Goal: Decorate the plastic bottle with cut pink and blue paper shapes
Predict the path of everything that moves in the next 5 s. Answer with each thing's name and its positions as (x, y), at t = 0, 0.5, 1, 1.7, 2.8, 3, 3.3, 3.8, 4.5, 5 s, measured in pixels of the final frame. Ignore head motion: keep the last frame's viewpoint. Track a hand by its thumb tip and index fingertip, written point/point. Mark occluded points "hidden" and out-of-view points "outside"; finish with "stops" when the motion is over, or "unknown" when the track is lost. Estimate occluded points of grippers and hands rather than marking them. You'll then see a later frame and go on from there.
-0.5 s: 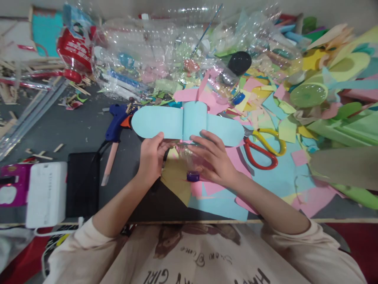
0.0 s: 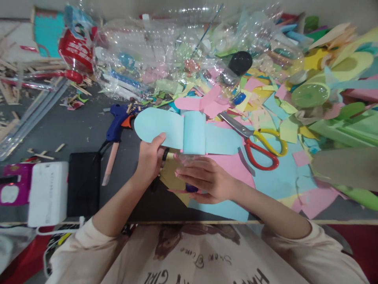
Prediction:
plastic bottle airplane with blue paper wings and pink tail: (194, 140) (194, 139) (193, 139) (194, 138) (193, 136) (192, 137) (190, 136) (189, 137) (195, 137) (202, 129)
right hand: (189, 197)/(176, 179) (197, 169)/(189, 159) (192, 170)/(185, 154) (192, 171)/(184, 153) (198, 168)/(192, 147) (196, 164)/(193, 139) (191, 170)/(185, 143) (190, 171)/(182, 144) (192, 165)/(200, 141) (225, 154)/(219, 124)

